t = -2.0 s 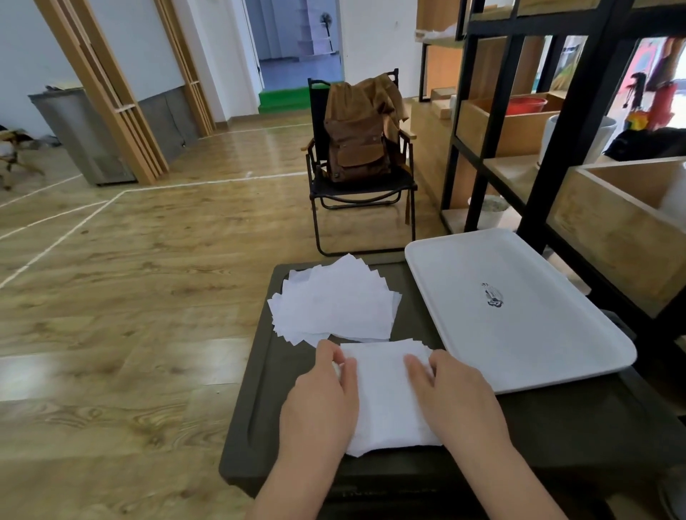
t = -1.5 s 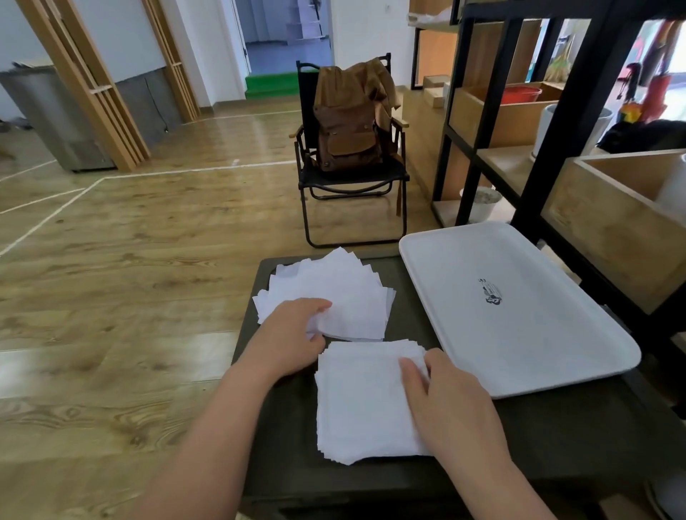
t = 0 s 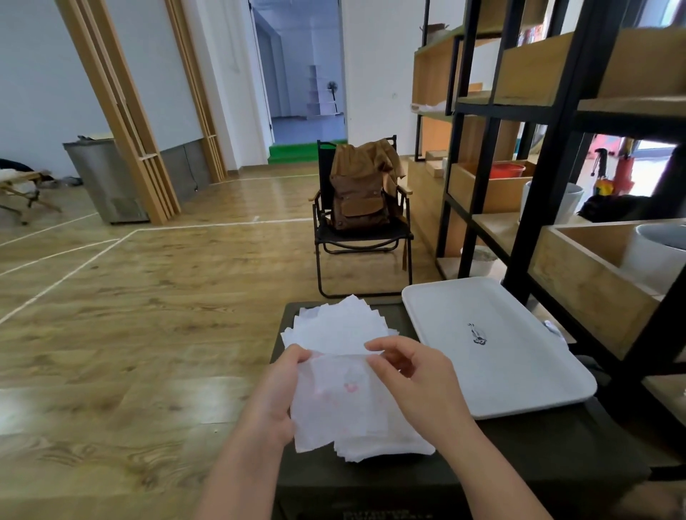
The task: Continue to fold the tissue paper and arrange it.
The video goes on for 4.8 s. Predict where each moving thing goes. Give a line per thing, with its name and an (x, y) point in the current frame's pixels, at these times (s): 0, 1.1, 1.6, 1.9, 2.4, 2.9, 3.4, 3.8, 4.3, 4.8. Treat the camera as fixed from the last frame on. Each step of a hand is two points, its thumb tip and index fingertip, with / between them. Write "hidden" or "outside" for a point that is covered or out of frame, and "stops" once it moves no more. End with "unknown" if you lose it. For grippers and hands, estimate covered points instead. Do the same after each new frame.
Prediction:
white tissue with pink print: (339, 399) (381, 371) (380, 401) (382, 418) (382, 424) (382, 424) (382, 424) (382, 424) (382, 424) hidden
white tissue: hidden hidden (346, 328) (346, 328) (354, 328) (353, 323) (358, 295) (356, 373) (377, 383) (379, 400)
left hand: (316, 358)/(327, 367) (345, 348)/(346, 344) (339, 360)/(350, 371) (346, 373)/(347, 392) (346, 365)/(354, 352) (340, 319)/(348, 322) (321, 268)/(333, 273) (307, 311)/(313, 306) (352, 360)/(354, 351) (345, 380)/(348, 382)
right hand: (368, 356)/(362, 347) (401, 337)/(399, 338) (401, 353)/(404, 363) (400, 365)/(409, 380) (398, 370)/(411, 364) (402, 362)/(409, 361) (373, 324)/(386, 297) (374, 347)/(390, 303) (397, 354)/(409, 315) (398, 375)/(398, 377)

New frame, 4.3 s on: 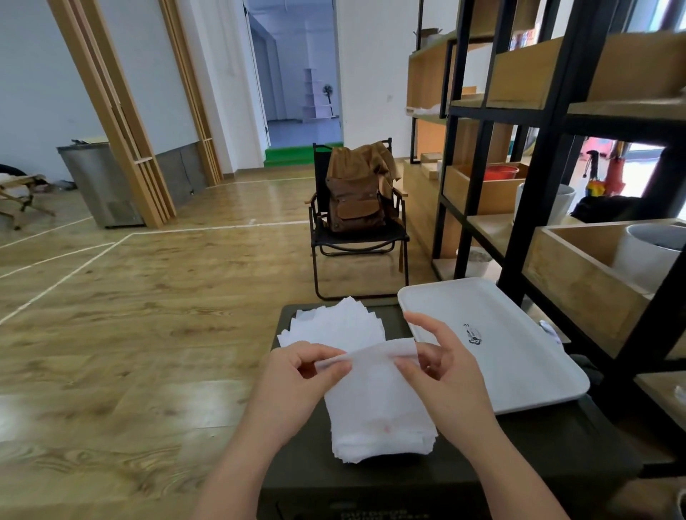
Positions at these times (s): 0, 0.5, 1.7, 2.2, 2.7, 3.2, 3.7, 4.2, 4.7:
white tissue: (372, 384) (374, 400) (381, 412) stops
white tissue with pink print: hidden (340, 331) (339, 323) (358, 328) (358, 309) (334, 291) (345, 313) (384, 333) (398, 345)
left hand: (347, 361)/(349, 352) (341, 381)/(344, 383) (382, 359)/(381, 345) (374, 314)/(377, 319) (332, 254)/(337, 257) (320, 235)/(328, 246) (290, 279)/(311, 307) (360, 341)/(351, 292) (372, 325)/(378, 320)
right hand: (392, 355)/(404, 316) (393, 376)/(393, 377) (400, 371)/(418, 380) (406, 364)/(424, 362) (391, 314)/(405, 292) (358, 313)/(370, 278) (360, 306)/(360, 301) (383, 309)/(388, 302) (414, 313)/(407, 310)

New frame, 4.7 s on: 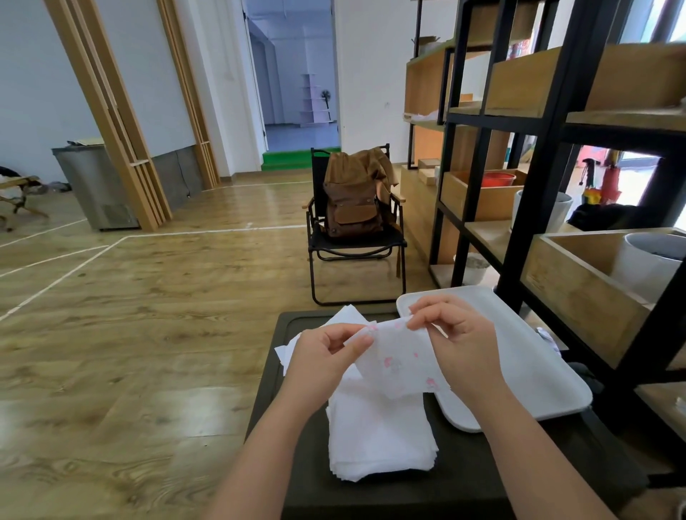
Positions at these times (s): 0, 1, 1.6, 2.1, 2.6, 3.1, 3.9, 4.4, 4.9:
white tissue with pink print: (399, 357) (381, 383) (376, 426) stops
white tissue with faint pink print: hidden hidden (347, 350) (356, 345) (344, 344) (345, 354) (346, 301) (330, 290) (346, 350)
left hand: (372, 335)/(378, 331) (344, 338)/(358, 352) (346, 391)/(340, 402) (342, 358)/(344, 360) (333, 352)/(329, 349) (330, 358)/(326, 345) (319, 271)/(324, 283) (312, 239)/(316, 253) (312, 305)/(316, 292)
right hand: (415, 323)/(408, 321) (405, 336)/(398, 361) (394, 391)/(410, 412) (393, 392)/(408, 403) (394, 392)/(408, 405) (394, 391)/(408, 402) (381, 345)/(393, 331) (344, 310)/(339, 296) (356, 326)/(355, 317)

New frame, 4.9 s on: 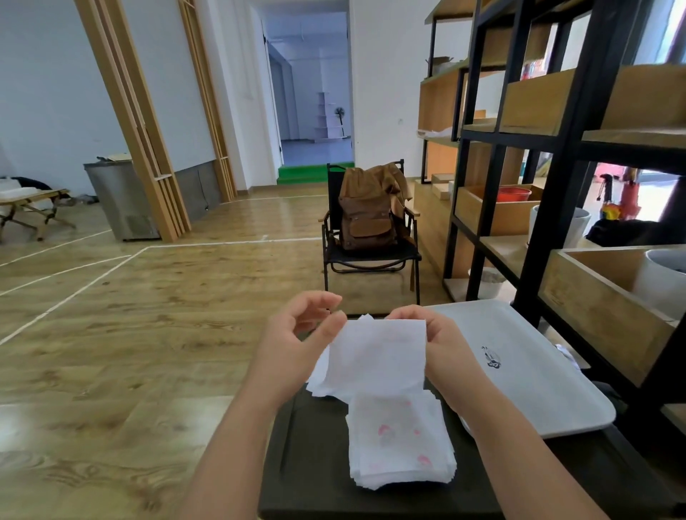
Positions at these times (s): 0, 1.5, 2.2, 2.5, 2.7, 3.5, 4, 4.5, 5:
white tissue with faint pink print: (375, 356) (392, 433) (397, 439) stops
white tissue with pink print: hidden (355, 357) (358, 361) (355, 346) (357, 334) (371, 359) (372, 343) (393, 369) (404, 374)
left hand: (341, 314)/(344, 302) (358, 395)/(336, 398) (331, 358)/(334, 368) (331, 312)/(343, 315) (328, 295)/(339, 294) (319, 316)/(318, 319) (344, 326)/(354, 330) (329, 340)/(358, 342) (366, 346)/(376, 352)
right hand: (380, 335)/(380, 327) (418, 399)/(433, 419) (417, 400)/(430, 415) (409, 380)/(423, 377) (391, 353)/(400, 336) (376, 336)/(391, 355) (388, 313)/(374, 318) (426, 345)/(405, 354) (429, 334)/(412, 329)

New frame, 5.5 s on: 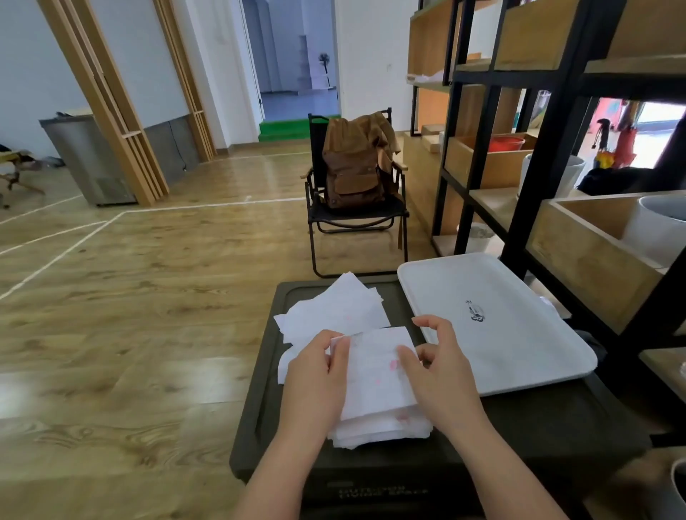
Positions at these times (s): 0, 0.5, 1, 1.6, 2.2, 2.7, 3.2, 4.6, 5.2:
white tissue with pink print: (377, 372) (371, 392) (372, 393) (372, 393) (372, 393) (372, 393) hidden hidden hidden
white tissue with faint pink print: (327, 319) (327, 319) (324, 336) (336, 266) (352, 350) (364, 350) (373, 380) (371, 411) (371, 411)
white tissue with pink print: (289, 362) (289, 362) (289, 362) (289, 362) (289, 362) (289, 362) (289, 362) (333, 341) (336, 317)
left hand: (341, 335)/(352, 348) (353, 358)/(328, 375) (305, 379)/(314, 335) (310, 235)/(321, 249) (313, 293)/(326, 290) (336, 329)/(343, 311) (336, 349)/(344, 348) (301, 342)/(293, 373) (302, 278)/(315, 277)
right hand: (398, 344)/(411, 317) (392, 370)/(414, 344) (396, 365)/(408, 340) (347, 317)/(368, 259) (384, 314)/(395, 293) (388, 334)/(394, 308) (399, 351)/(395, 353) (403, 355)/(413, 359) (383, 324)/(365, 336)

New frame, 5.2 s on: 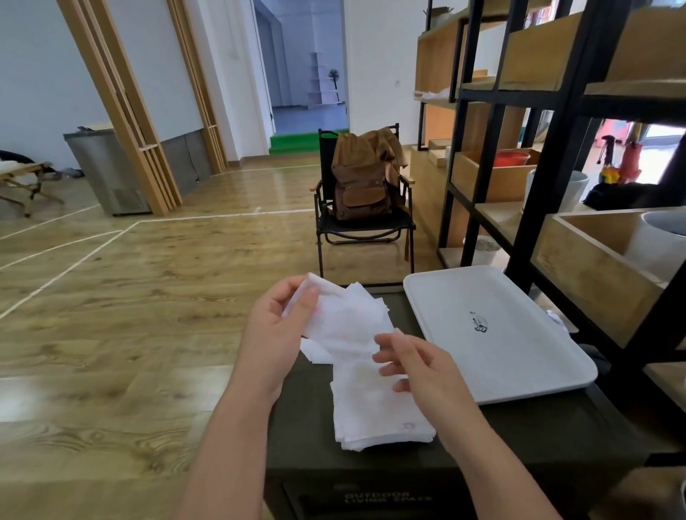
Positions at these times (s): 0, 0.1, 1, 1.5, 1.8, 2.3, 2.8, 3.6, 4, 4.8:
white tissue with pink print: (345, 322) (347, 335) (364, 371) (373, 386) (384, 368) (384, 400) (370, 397) stops
white tissue: hidden hidden hidden (346, 315) (346, 315) (346, 315) (346, 315) (357, 314) (356, 314) (358, 306)
left hand: (315, 285)/(326, 284) (319, 296)/(330, 299) (336, 351)/(329, 325) (343, 361)/(342, 361) (352, 339)/(351, 343) (350, 362)/(353, 371) (341, 337)/(328, 340) (360, 280)/(360, 273) (355, 278)/(357, 282) (355, 268)/(359, 272)
right hand: (389, 329)/(372, 341) (386, 318)/(362, 342) (391, 347)/(408, 306) (397, 355)/(393, 348) (416, 327)/(412, 337) (404, 356)/(417, 378) (400, 361)/(419, 386) (392, 370)/(419, 384) stops

